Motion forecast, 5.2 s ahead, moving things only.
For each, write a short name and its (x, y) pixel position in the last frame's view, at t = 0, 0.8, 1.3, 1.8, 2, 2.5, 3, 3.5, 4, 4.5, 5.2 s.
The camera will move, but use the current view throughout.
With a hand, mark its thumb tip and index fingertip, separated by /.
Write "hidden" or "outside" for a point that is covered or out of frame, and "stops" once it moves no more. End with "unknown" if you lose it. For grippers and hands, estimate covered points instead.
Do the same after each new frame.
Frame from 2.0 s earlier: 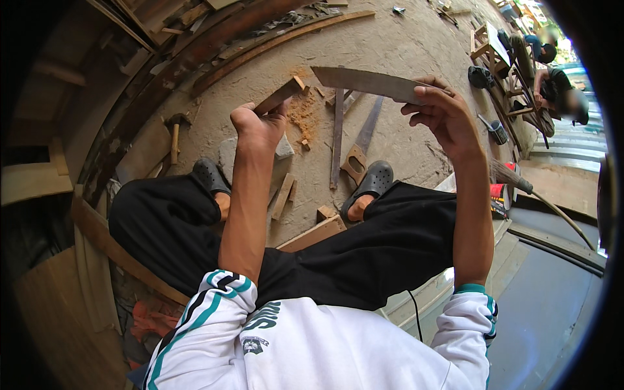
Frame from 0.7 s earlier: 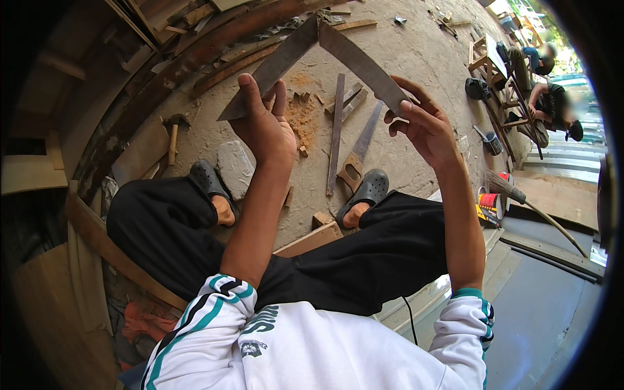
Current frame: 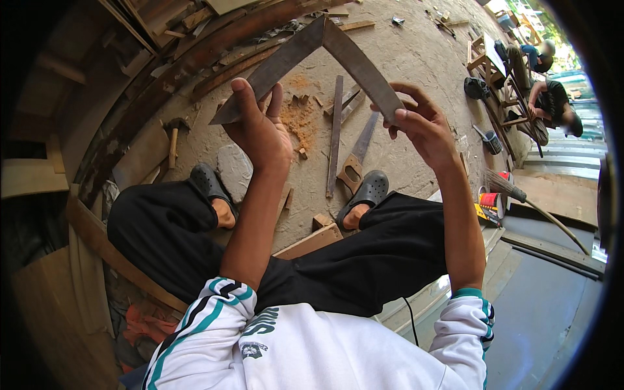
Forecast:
dark mitred wooden strip: (272, 70) (314, 72) (326, 76) (334, 79) (335, 80) (339, 89) (337, 121) (344, 127) (328, 162) (318, 169) (316, 171)
notched mitred wooden strip: (365, 70) (395, 113) (406, 117) (405, 121) (410, 127) (415, 127) (392, 126) (382, 127) (389, 150) (383, 150) (379, 145)
left hand: (236, 81)/(232, 81) (269, 76)/(278, 72) (279, 79)/(288, 71) (288, 81)/(289, 82) (288, 84)/(281, 87) (298, 95)/(284, 91) (337, 134)/(339, 104) (352, 126)/(361, 98) (356, 112)/(360, 117) (348, 112)/(353, 125) (342, 110)/(350, 120)
right hand: (398, 111)/(386, 82) (414, 79)/(399, 74) (405, 83)/(393, 73) (403, 86)/(392, 69) (405, 86)/(394, 69) (408, 86)/(394, 73) (371, 133)/(376, 106) (367, 136)/(367, 112) (369, 122)/(368, 119) (362, 122)/(357, 117) (357, 125)/(348, 114)

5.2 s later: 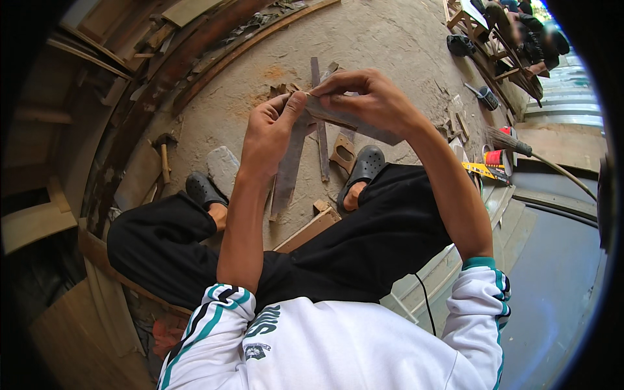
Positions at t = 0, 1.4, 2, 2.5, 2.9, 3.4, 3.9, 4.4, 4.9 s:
dark mitred wooden strip: (291, 162) (286, 162) (254, 131) (276, 91) (316, 115) (285, 136) (285, 136) (284, 137) (278, 134)
notched mitred wooden strip: (353, 121) (315, 105) (315, 90) (364, 71) (372, 53) (331, 81) (329, 87) (328, 91) (324, 98)
left hand: (303, 93)/(317, 101) (274, 95)/(300, 104) (189, 112)/(202, 109) (205, 124)/(226, 72) (288, 120)/(307, 92) (288, 95)/(295, 86) (289, 92)/(295, 79) (284, 85)/(296, 84) (279, 84)/(292, 89)
right hand: (324, 105)/(314, 95) (334, 114)/(319, 100) (313, 114)/(323, 113) (338, 65)/(338, 73) (342, 74)/(351, 69) (337, 77)/(340, 83) (335, 88)/(336, 86) (333, 92)/(332, 80) (330, 102)/(320, 80)

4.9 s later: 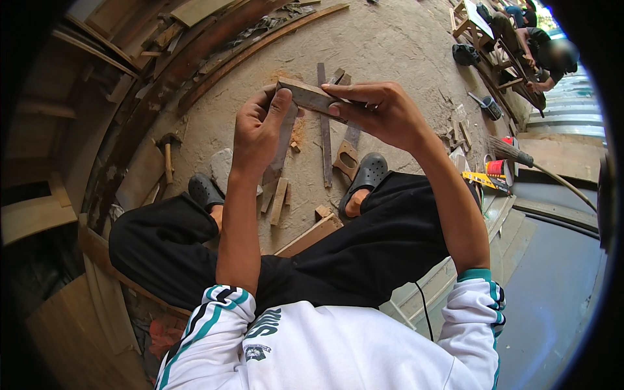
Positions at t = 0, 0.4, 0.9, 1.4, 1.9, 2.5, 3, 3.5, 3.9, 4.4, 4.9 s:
dark mitred wooden strip: (283, 138) (282, 136) (319, 157) (319, 113) (325, 101) (316, 117) (337, 92) (336, 100) (336, 102) (338, 109) (339, 117)
notched mitred wooden strip: (330, 104) (342, 127) (294, 162) (262, 145) (274, 160) (297, 161) (283, 136) (290, 137) (289, 141) (288, 150) (287, 153)
left hand: (286, 90)/(298, 94) (272, 94)/(288, 97) (245, 103)/(267, 109) (235, 96)/(254, 98) (254, 91)/(272, 105) (273, 95)/(297, 102) (281, 96)/(294, 93) (295, 96)/(304, 90) (295, 97)/(304, 94) (301, 97)/(305, 95) (304, 104)/(307, 102)
right hand: (335, 109)/(326, 87) (339, 82)/(323, 98) (288, 135)/(294, 120) (307, 134)/(332, 122) (314, 125)/(335, 114) (295, 136)/(300, 127) (331, 96)/(333, 96) (334, 104)/(329, 88) (334, 108)/(328, 90) (331, 112)/(324, 94) (330, 120)/(320, 96)

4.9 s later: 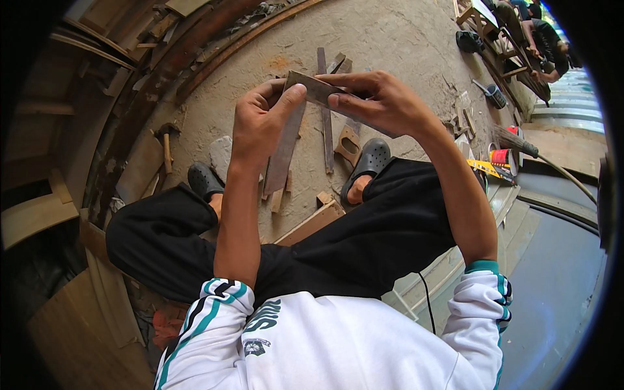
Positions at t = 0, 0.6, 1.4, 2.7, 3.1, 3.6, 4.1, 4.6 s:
dark mitred wooden strip: (339, 100) (345, 108) (343, 108) (343, 109) (339, 107) (334, 110) (319, 95) (241, 65)
notched mitred wooden strip: (285, 139) (285, 144) (287, 145) (283, 145) (284, 148) (286, 157) (282, 150) hidden
left hand: (302, 87)/(305, 86) (299, 85)/(307, 90) (305, 91)/(309, 90) (303, 83)/(300, 70) (303, 81)/(289, 66) (316, 89)/(295, 86) (304, 72)/(299, 80) (220, 56)/(218, 54)
right hand: (329, 103)/(319, 80) (327, 108)/(320, 85) (328, 108)/(320, 87) (324, 100)/(317, 83) (319, 103)/(312, 85) (317, 112)/(312, 99) (315, 94)/(313, 73) (389, 109)/(385, 73)

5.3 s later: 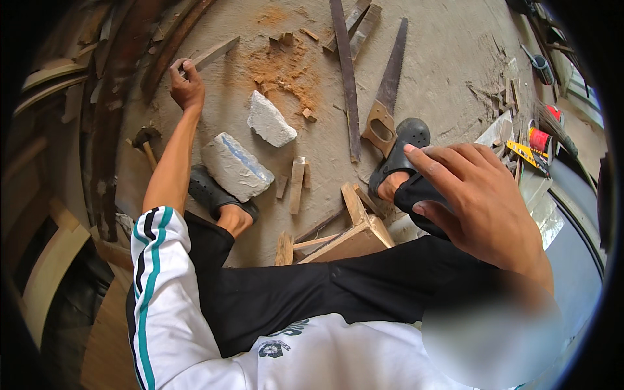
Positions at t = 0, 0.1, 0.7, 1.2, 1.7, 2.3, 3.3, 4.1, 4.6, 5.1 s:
dark mitred wooden strip: (212, 55) (212, 55) (213, 52) (211, 53) (202, 60) (208, 64) (214, 66) (206, 69) (207, 69) (219, 60)
left hand: (190, 61)/(186, 60) (194, 62)/(190, 60) (192, 59)/(182, 59) (190, 61)/(182, 59) (189, 72)/(181, 59) (195, 87)/(191, 82) (202, 89)/(198, 84) (197, 86)/(192, 71) (200, 78)/(193, 73) (205, 77)/(197, 74)
right hand: (430, 210)/(415, 150) (429, 211)/(414, 151) (428, 219)/(414, 163) (267, 62)/(255, 57) (209, 54)/(202, 55) (218, 53)/(207, 57) (220, 56)/(214, 59) (213, 61)/(210, 65) (213, 61)/(210, 63) (215, 82)/(218, 53)

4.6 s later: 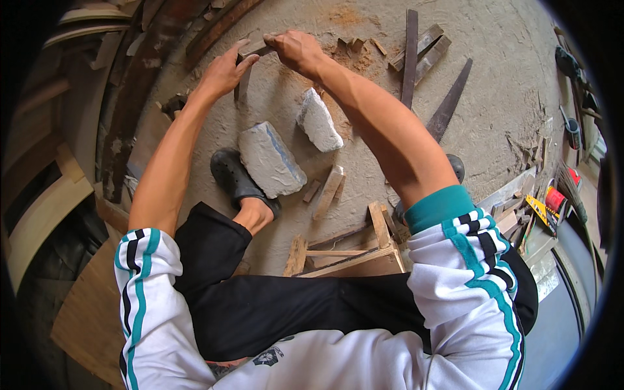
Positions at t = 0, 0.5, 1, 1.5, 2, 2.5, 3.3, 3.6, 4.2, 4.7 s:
dark mitred wooden strip: (265, 50) (278, 43) (271, 47) stops
notched mitred wooden strip: (241, 83) (246, 82) (242, 84) (244, 83) (243, 81) (245, 80) (244, 81) (245, 82) (245, 79) (247, 70)
left hand: (256, 57)/(247, 49) (262, 57)/(252, 51) (255, 60)/(244, 58) (260, 64)/(249, 53) (251, 63)/(246, 48) (252, 65)/(247, 59) (255, 65)/(248, 65) (257, 66)/(247, 64) (262, 68)/(254, 63) (263, 64)/(253, 62)
right hand: (275, 43)/(269, 44) (269, 65)/(279, 36) (281, 56)/(273, 37) (287, 56)/(276, 38) (287, 62)/(275, 37) (282, 48)/(276, 43) (284, 47)/(279, 44) (285, 46)/(280, 44) (287, 49)/(277, 41) (282, 47)/(278, 47)

